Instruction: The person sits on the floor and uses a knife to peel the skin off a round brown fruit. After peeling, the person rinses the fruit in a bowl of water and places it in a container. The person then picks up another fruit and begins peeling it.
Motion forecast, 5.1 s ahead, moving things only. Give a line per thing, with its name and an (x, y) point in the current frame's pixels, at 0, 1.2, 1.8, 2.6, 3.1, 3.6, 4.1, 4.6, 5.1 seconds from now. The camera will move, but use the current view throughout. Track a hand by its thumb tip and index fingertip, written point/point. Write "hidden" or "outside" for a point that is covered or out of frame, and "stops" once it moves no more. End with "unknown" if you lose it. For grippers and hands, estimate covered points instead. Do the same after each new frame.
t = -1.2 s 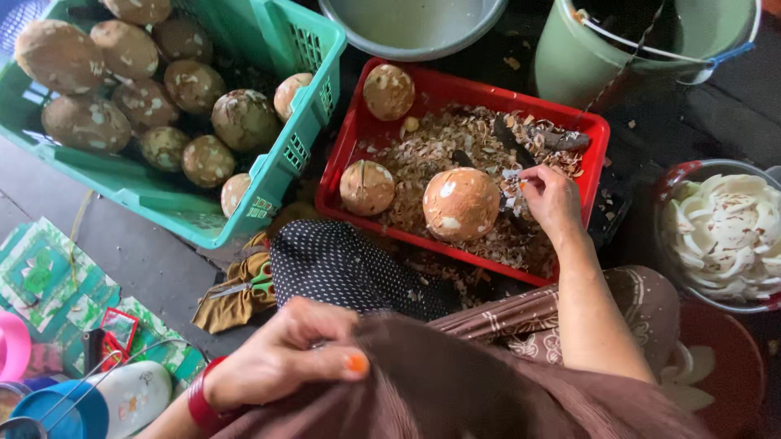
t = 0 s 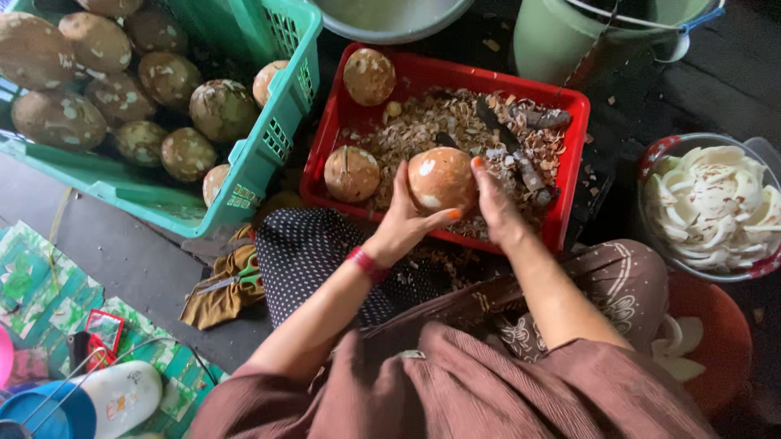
round brown coconut: (442, 182) (424, 179) (425, 180) (422, 182) (422, 175) (426, 176) stops
dark-bladed peeling knife: (514, 150) (511, 148) (492, 173) (454, 188) (454, 172) (481, 201) (479, 208) (507, 209) (468, 169)
left hand: (458, 207)/(407, 152) (430, 221)/(403, 141) (433, 219)/(411, 144) (436, 220)/(409, 151) (442, 211)/(408, 144) (431, 218)/(413, 147) (445, 213)/(396, 149) stops
right hand: (480, 159)/(468, 161) (513, 171)/(531, 153) (485, 181)/(471, 156) (445, 200)/(454, 155) (446, 182)/(454, 152) (477, 161)/(466, 162) (468, 173)/(469, 194) (487, 226)/(482, 165) (463, 179)/(461, 152)

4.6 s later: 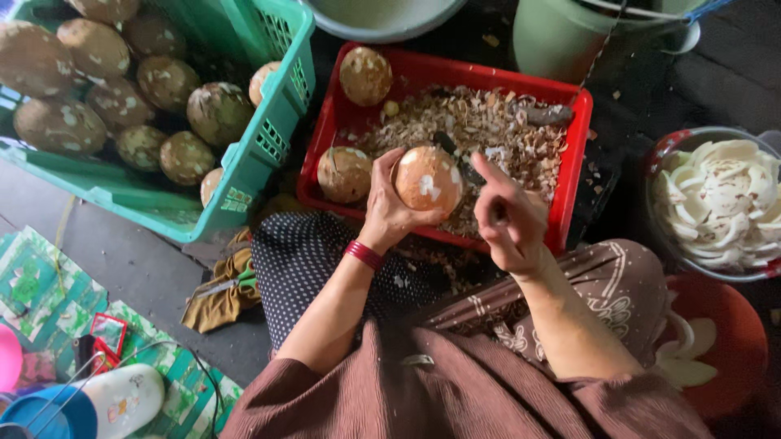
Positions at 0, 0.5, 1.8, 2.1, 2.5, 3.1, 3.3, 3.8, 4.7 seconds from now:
dark-bladed peeling knife: (498, 210) (464, 168) (442, 199) (442, 189) (474, 191) (475, 218) (470, 185) (481, 217) (440, 201)
left hand: (444, 213)/(398, 149) (444, 211)/(407, 149) (438, 215)/(417, 148) (440, 214)/(415, 148) (441, 222)/(417, 150) (443, 219)/(404, 146) (439, 220)/(407, 145) (435, 218)/(418, 147) (440, 211)/(409, 145)
right hand: (482, 227)/(478, 164) (461, 178)/(459, 150) (437, 205)/(458, 156) (434, 192)/(457, 164) (466, 163)/(457, 170) (467, 158)/(453, 174) (464, 176)/(454, 189) (468, 158)/(461, 175) (430, 207)/(462, 159)

